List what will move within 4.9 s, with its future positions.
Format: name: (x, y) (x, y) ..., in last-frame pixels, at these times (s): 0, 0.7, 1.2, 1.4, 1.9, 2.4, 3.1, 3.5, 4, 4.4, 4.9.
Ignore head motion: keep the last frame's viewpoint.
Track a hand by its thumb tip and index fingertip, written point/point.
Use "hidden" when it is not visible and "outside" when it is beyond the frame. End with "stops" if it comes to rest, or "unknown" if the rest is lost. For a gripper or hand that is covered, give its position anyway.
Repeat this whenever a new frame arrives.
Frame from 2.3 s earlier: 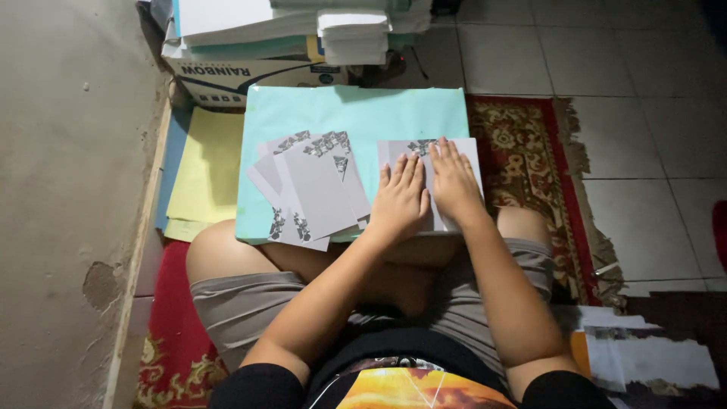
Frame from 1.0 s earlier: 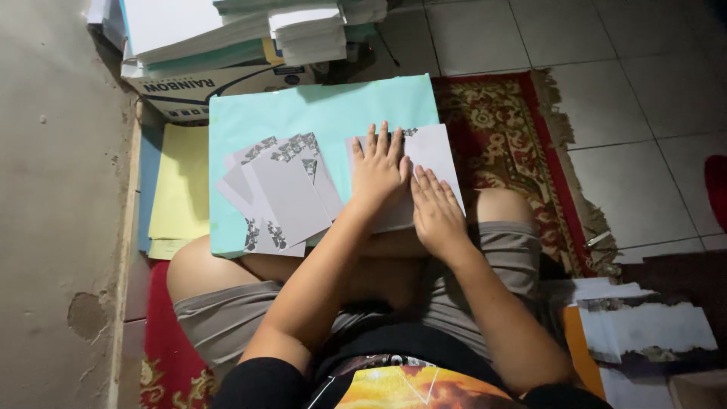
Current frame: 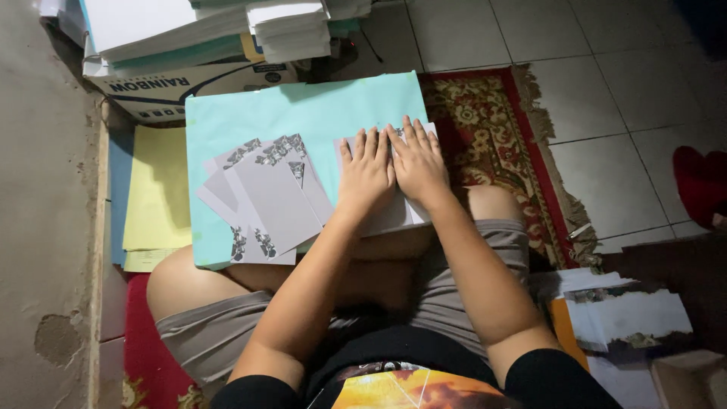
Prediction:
grey floral invitation card: (370, 182) (369, 180) (369, 179) (369, 178) (363, 181) (293, 168) (290, 192) stops
grey floral invitation card: hidden hidden hidden hidden hidden (389, 176) (389, 176) (391, 177) (384, 178) (375, 184) (372, 180)
left hand: (390, 163)/(384, 133) (400, 204)/(395, 172) (388, 214)/(398, 184) (384, 212)/(399, 188) (388, 210)/(400, 194) (319, 212)/(339, 181) (403, 192)/(395, 157) (403, 194)/(399, 161) (408, 183)/(396, 163) (395, 175)/(397, 165) (401, 177)/(393, 163)
right hand: (396, 155)/(387, 129) (400, 154)/(393, 127) (398, 151)/(394, 128) (395, 147)/(396, 127) (394, 145)/(397, 127) (387, 149)/(395, 127) (412, 138)/(403, 141) (433, 186)/(443, 166) (421, 193)/(424, 162) (406, 202)/(404, 171) (431, 198)/(425, 178)

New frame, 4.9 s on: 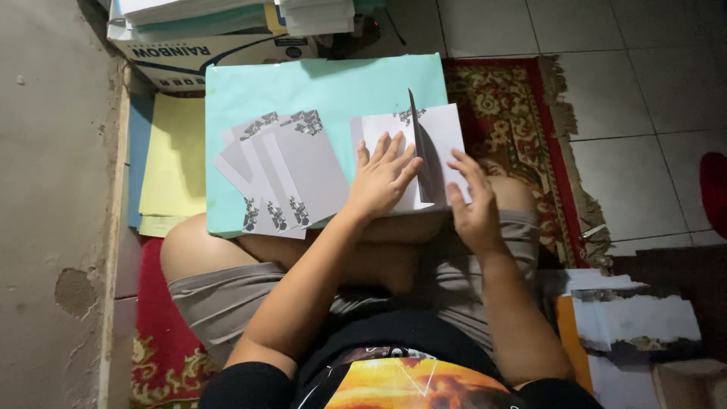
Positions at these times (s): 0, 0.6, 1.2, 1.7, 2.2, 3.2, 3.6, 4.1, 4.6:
left hand: (422, 162)/(413, 147) (381, 165)/(369, 120) (405, 181)/(401, 143) (411, 154)/(407, 121) (405, 151)/(401, 116) (404, 149)/(398, 116) (407, 151)/(401, 115) (405, 152)/(407, 118) (402, 152)/(400, 116)
right hand: (450, 185)/(447, 164) (412, 195)/(411, 163) (424, 180)/(407, 149) (424, 188)/(414, 155) (417, 163)/(411, 131) (420, 168)/(404, 134) (422, 183)/(410, 148) (421, 186)/(414, 152) (413, 156)/(401, 126)

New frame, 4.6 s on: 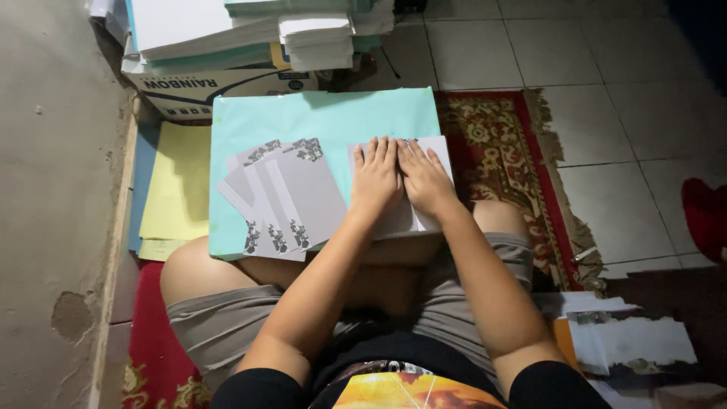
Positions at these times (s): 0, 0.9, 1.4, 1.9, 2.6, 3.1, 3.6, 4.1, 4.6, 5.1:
left hand: (396, 174)/(394, 141) (396, 173)/(393, 141) (400, 174)/(399, 142) (398, 173)/(394, 140) (405, 187)/(406, 158) (401, 174)/(398, 139) (398, 174)/(394, 141) (395, 171)/(389, 142) stops
right hand: (407, 178)/(395, 150) (406, 167)/(398, 138) (415, 208)/(407, 176) (407, 168)/(400, 139) (413, 209)/(407, 177) (416, 202)/(405, 169) (416, 210)/(402, 176) (407, 169)/(392, 140) (419, 227)/(404, 193) (409, 179)/(395, 149)

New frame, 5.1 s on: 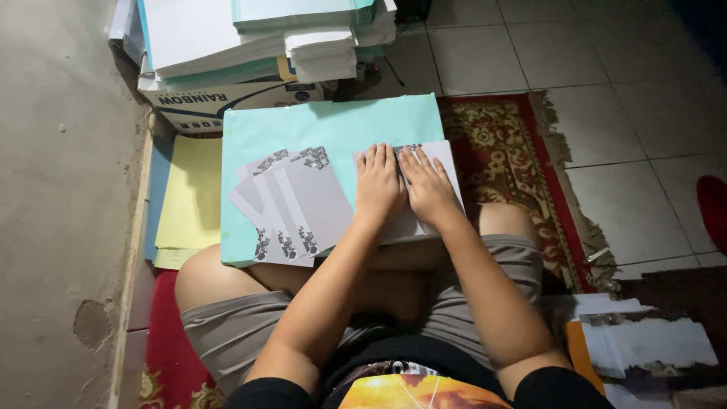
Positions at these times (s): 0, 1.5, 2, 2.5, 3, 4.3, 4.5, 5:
grey floral invitation card: (384, 195) (384, 193) (384, 192) (383, 192) (386, 190) (302, 196) (297, 198) (290, 196)
left hand: (398, 177)/(389, 148) (407, 172)/(407, 147) (400, 176)/(389, 147) (419, 225)/(414, 192) (410, 231)/(421, 205) (359, 219)/(339, 197) (352, 213)/(344, 200) (408, 202)/(406, 187)
right hand: (413, 184)/(399, 155) (423, 230)/(417, 200) (410, 169)/(402, 146) (419, 160)/(421, 141) (416, 155)/(419, 140) (404, 156)/(412, 141) (405, 155)/(410, 140) (417, 146)/(415, 140)

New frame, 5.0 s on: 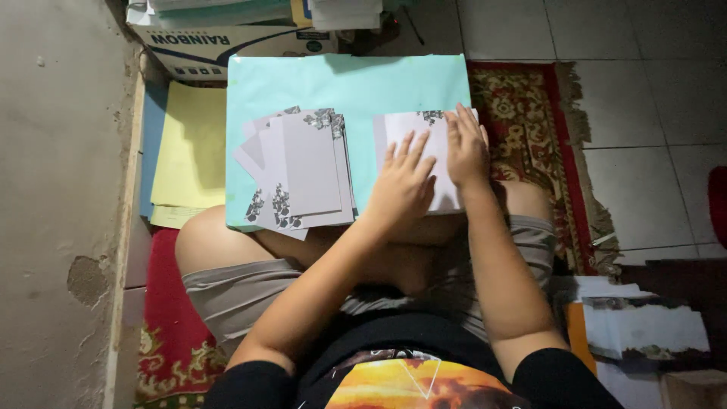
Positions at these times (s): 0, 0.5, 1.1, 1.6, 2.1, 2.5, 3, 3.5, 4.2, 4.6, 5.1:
grey floral invitation card: (425, 162) (430, 161) (434, 162) (422, 162) (411, 167) (409, 168) stops
left hand: (436, 179)/(436, 163) (421, 157)/(413, 131) (427, 173)/(442, 146) (420, 156)/(423, 139) (429, 173)/(429, 139) (430, 170)/(426, 138) (436, 148)/(435, 116) (432, 149)/(428, 120) (429, 150)/(425, 118) (439, 156)/(444, 127) (425, 143)/(417, 113)
right hand: (451, 118)/(446, 110) (474, 164)/(481, 143) (469, 180)/(489, 141) (447, 177)/(428, 161) (449, 188)/(430, 163) (445, 156)/(433, 125) (448, 194)/(440, 159) (444, 171)/(433, 138) (444, 173)/(432, 138) (448, 217)/(440, 180) (441, 165)/(432, 133)

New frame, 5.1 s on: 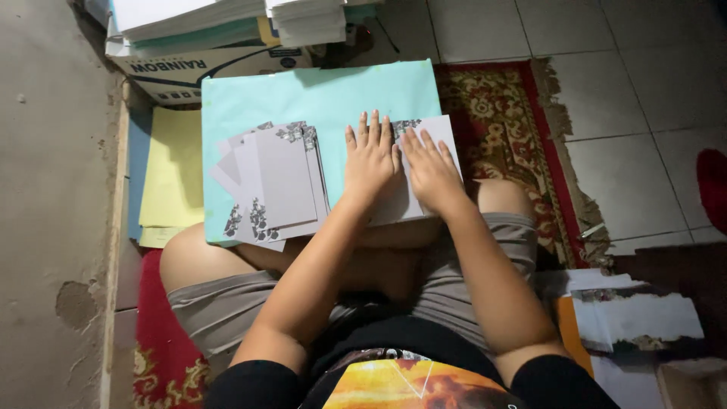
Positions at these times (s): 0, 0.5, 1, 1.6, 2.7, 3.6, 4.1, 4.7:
grey floral invitation card: (378, 173) (381, 174) (377, 175) (384, 174) (380, 174) (384, 174) (382, 172) (358, 175)
left hand: (396, 148)/(386, 119) (396, 147)/(386, 119) (394, 147)/(383, 120) (404, 146)/(400, 120) (397, 175)/(385, 142) (415, 143)/(413, 116) (418, 205)/(416, 171) (366, 213)/(386, 180)
right hand: (414, 168)/(403, 137) (423, 209)/(414, 175) (411, 149)/(406, 119) (427, 218)/(423, 187) (406, 153)/(393, 125) (419, 216)/(416, 195) (425, 180)/(416, 153) (428, 181)/(417, 155)

